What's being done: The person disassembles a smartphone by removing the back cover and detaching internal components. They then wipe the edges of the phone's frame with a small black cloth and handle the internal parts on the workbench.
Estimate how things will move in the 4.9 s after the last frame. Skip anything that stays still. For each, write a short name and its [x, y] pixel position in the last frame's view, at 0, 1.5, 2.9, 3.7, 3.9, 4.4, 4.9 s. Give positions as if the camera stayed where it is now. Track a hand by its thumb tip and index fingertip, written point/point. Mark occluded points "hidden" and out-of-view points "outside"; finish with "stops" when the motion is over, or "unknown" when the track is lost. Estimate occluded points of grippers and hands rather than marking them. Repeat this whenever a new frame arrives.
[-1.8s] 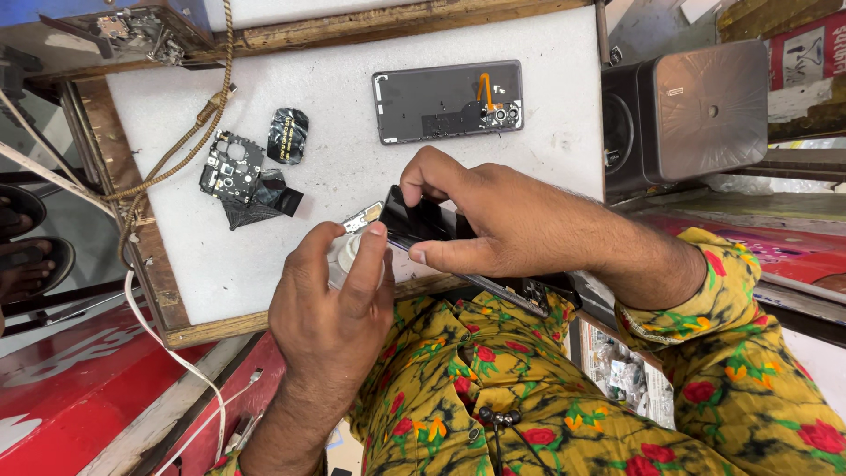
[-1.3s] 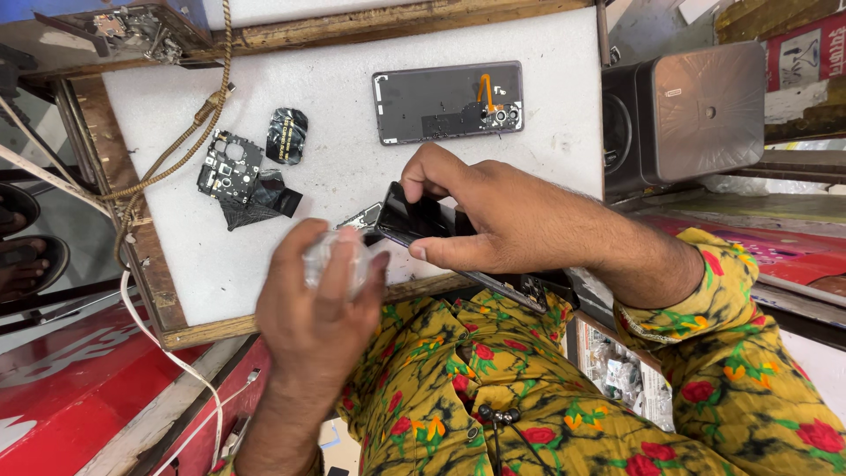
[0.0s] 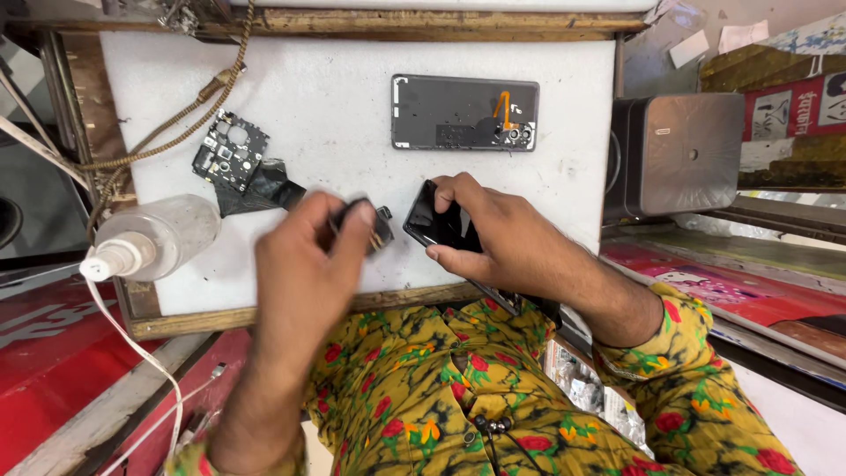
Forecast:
opened purple smartphone frame: [449, 238] [444, 232] [450, 248] [488, 211] [474, 219] [485, 239] [406, 211]
copper-backed phone screen panel: [443, 222] [447, 228] [486, 213] hidden hidden hidden [456, 215]
black pry card with yellow lettering: [365, 222] [323, 92] stops
small phone board with black flap: [385, 216] [385, 216] hidden [358, 212] [358, 214] [358, 219] [357, 226]
left hand: [365, 206]/[357, 217] [433, 247]/[406, 175] [416, 244]/[379, 171] [356, 230]/[349, 207] [398, 225]/[382, 200] [405, 227]/[398, 202] [411, 235]/[388, 166]
right hand: [434, 258]/[440, 196] [449, 253]/[452, 199] [473, 187]/[445, 161] [494, 154]/[440, 143] [483, 166]/[431, 149] [502, 168]/[455, 160] [449, 194]/[443, 135]

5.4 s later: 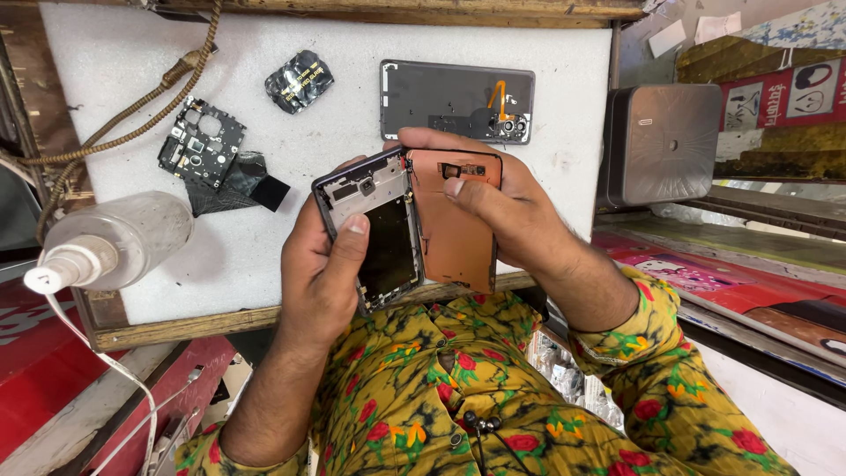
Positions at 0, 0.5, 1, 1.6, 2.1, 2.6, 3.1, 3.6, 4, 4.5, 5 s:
opened purple smartphone frame: [371, 231] [400, 220] [425, 227] [431, 246] [437, 238] stops
copper-backed phone screen panel: [456, 218] [465, 201] [453, 195] [415, 207] [409, 211] [444, 187] [436, 180] [433, 163] stops
small phone board with black flap: [340, 239] [340, 239] [340, 239] [356, 228] [306, 210] [293, 201] stops
left hand: [358, 218]/[367, 176] [380, 220]/[377, 180] [363, 262]/[332, 209] [352, 253]/[337, 235] [291, 230]/[275, 210] [121, 80]/[53, 51] outside/[37, 22] [354, 244]/[361, 223] [358, 229]/[363, 214] [369, 238]/[371, 229] [360, 229]/[371, 221]
right hand: [453, 189]/[410, 140] [443, 167]/[402, 128] [421, 182]/[370, 148] [418, 219]/[391, 181] [432, 202]/[411, 188] [412, 228]/[399, 191] [405, 241]/[397, 194] [408, 246]/[399, 192] stops

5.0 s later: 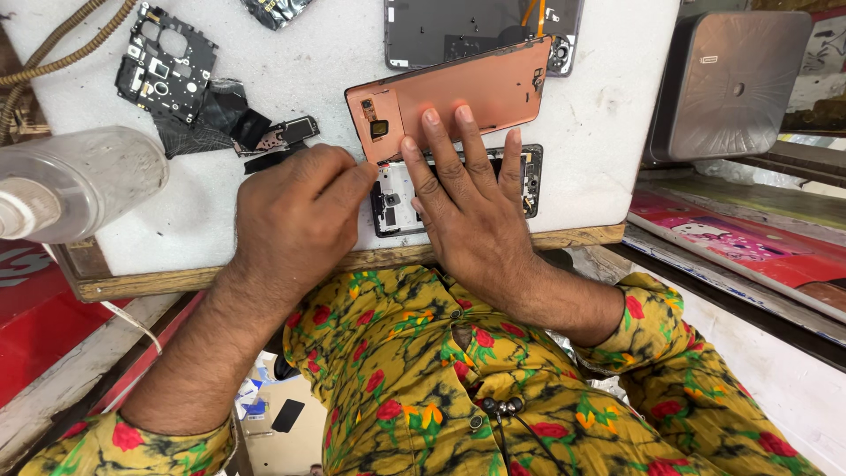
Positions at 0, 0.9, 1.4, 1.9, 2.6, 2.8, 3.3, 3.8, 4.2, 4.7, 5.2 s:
opened purple smartphone frame: [455, 190] [455, 190] [455, 190] [455, 190] [455, 190] [455, 190] [447, 206] [385, 211] [393, 186] [451, 194] [485, 234]
copper-backed phone screen panel: [449, 99] [454, 96] [461, 96] [458, 97] [444, 105] [431, 121] [429, 177] [447, 215] [457, 220] hidden hidden
small phone board with black flap: [280, 140] [280, 140] [280, 140] [280, 140] [280, 140] [280, 140] [280, 140] [306, 146] [311, 147] hidden hidden
left hand: [359, 180]/[370, 170] [366, 172]/[359, 153] [371, 132]/[361, 111] [364, 137]/[358, 110] [314, 223]/[318, 193] [323, 222]/[326, 186] [383, 219]/[367, 204] [369, 216]/[354, 227] [364, 232]/[347, 240] [527, 348]/[498, 328] [503, 323]/[480, 229]
right hand: [418, 202]/[409, 141] [421, 201]/[407, 145] [422, 203]/[405, 146] [424, 202]/[403, 148] [424, 197]/[395, 159] [429, 162]/[413, 97] [457, 174]/[453, 157] [484, 215]/[489, 233] [501, 248]/[499, 258] [508, 295]/[508, 222] [553, 226]/[510, 182]

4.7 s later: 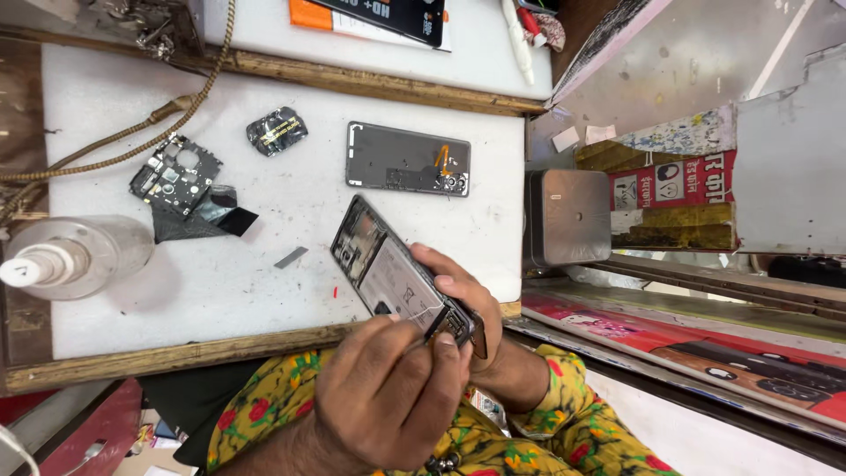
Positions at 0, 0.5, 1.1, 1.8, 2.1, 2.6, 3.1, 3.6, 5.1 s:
opened purple smartphone frame: [400, 274] [426, 308] [438, 321] [433, 292] [434, 264] [454, 238] [448, 252] [456, 245] [458, 262]
copper-backed phone screen panel: hidden hidden [402, 261] [498, 264] [478, 239] [481, 214] [463, 184] [465, 180] [479, 194]
small phone board with black flap: hidden hidden hidden hidden hidden hidden [413, 296] [423, 276] [433, 296]
left hand: [466, 353]/[447, 339] [447, 363]/[431, 277] [450, 377]/[439, 275] [456, 334]/[437, 259] [447, 302]/[419, 224] [451, 267]/[420, 200] [414, 205]/[407, 193] [416, 206]/[405, 196] [434, 233]/[427, 211]
right hand: [449, 336]/[444, 282] [473, 289]/[441, 264] [459, 300]/[442, 254] [476, 284]/[449, 230] [475, 247]/[494, 189] [465, 239]/[455, 207] [464, 216]/[441, 200] [458, 211]/[440, 202] [472, 223]/[447, 213]

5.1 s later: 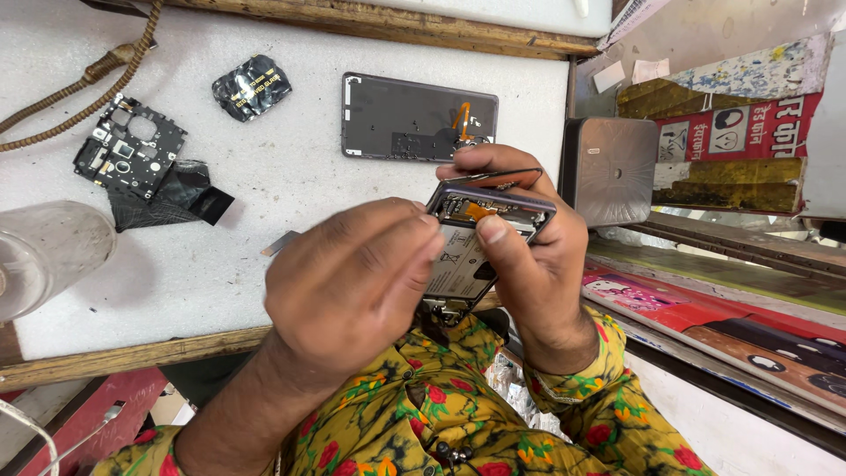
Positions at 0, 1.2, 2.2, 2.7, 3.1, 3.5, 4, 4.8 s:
clear plastic spray bottle: [48, 255] [48, 255] [48, 255] [48, 255] [48, 255] [147, 172] hidden hidden
opened purple smartphone frame: [473, 249] [458, 233] [498, 230] [551, 249] [481, 253] [439, 252] [461, 251] [460, 223]
copper-backed phone screen panel: [500, 180] [481, 196] [471, 215] [555, 223] [485, 227] [449, 229] [464, 233] [454, 206]
small phone board with black flap: [434, 328] [415, 282] [422, 240] [479, 247] [440, 258] hidden hidden [400, 241]
thin grey metal blade: [279, 245] hidden hidden [288, 243] [302, 177] stops
left hand: [440, 235]/[429, 213] [404, 207]/[395, 197] [331, 253]/[315, 238] [279, 258]/[263, 250] [161, 277]/[116, 303] [237, 195]/[84, 111] outside [92, 81]/[66, 59]
right hand: [489, 220]/[459, 201] [452, 228]/[456, 211] [505, 241]/[492, 219] [541, 252]/[544, 236] [489, 265]/[493, 246] [430, 277]/[439, 251] [454, 262]/[470, 239] [462, 240]/[468, 215]

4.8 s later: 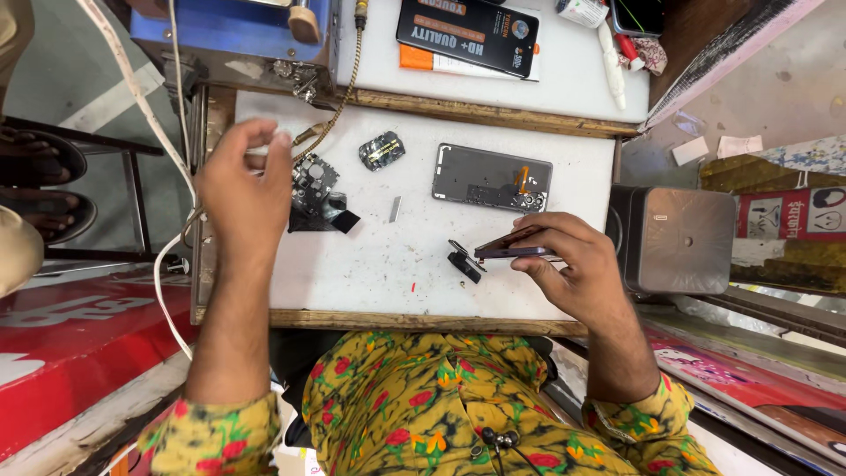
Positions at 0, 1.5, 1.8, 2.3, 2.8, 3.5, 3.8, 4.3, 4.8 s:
opened purple smartphone frame: [513, 250] [502, 266] [504, 271] [510, 269] [505, 260] [503, 251] [497, 249] [509, 246] [508, 245]
copper-backed phone screen panel: [509, 237] [501, 253] [506, 256] [508, 254] [503, 247] [501, 237] [496, 234] [507, 232] [506, 232]
small phone board with black flap: [464, 260] hidden [453, 250] [457, 245] [461, 246] [461, 239] stops
left hand: [282, 139]/[270, 126] [443, 264]/[443, 249] [466, 268]/[460, 257] [467, 270]/[469, 258] [463, 258]/[466, 249] [468, 252]/[471, 247] [454, 242]/[449, 236] [468, 247]/[458, 239] [473, 244]/[461, 235]
right hand: [513, 264]/[520, 244] [497, 281]/[504, 258] [504, 287]/[506, 265] [503, 282]/[506, 261] [499, 274]/[501, 255] [495, 264]/[497, 247] [496, 262]/[498, 248] [508, 258]/[503, 248] [506, 258]/[503, 250]

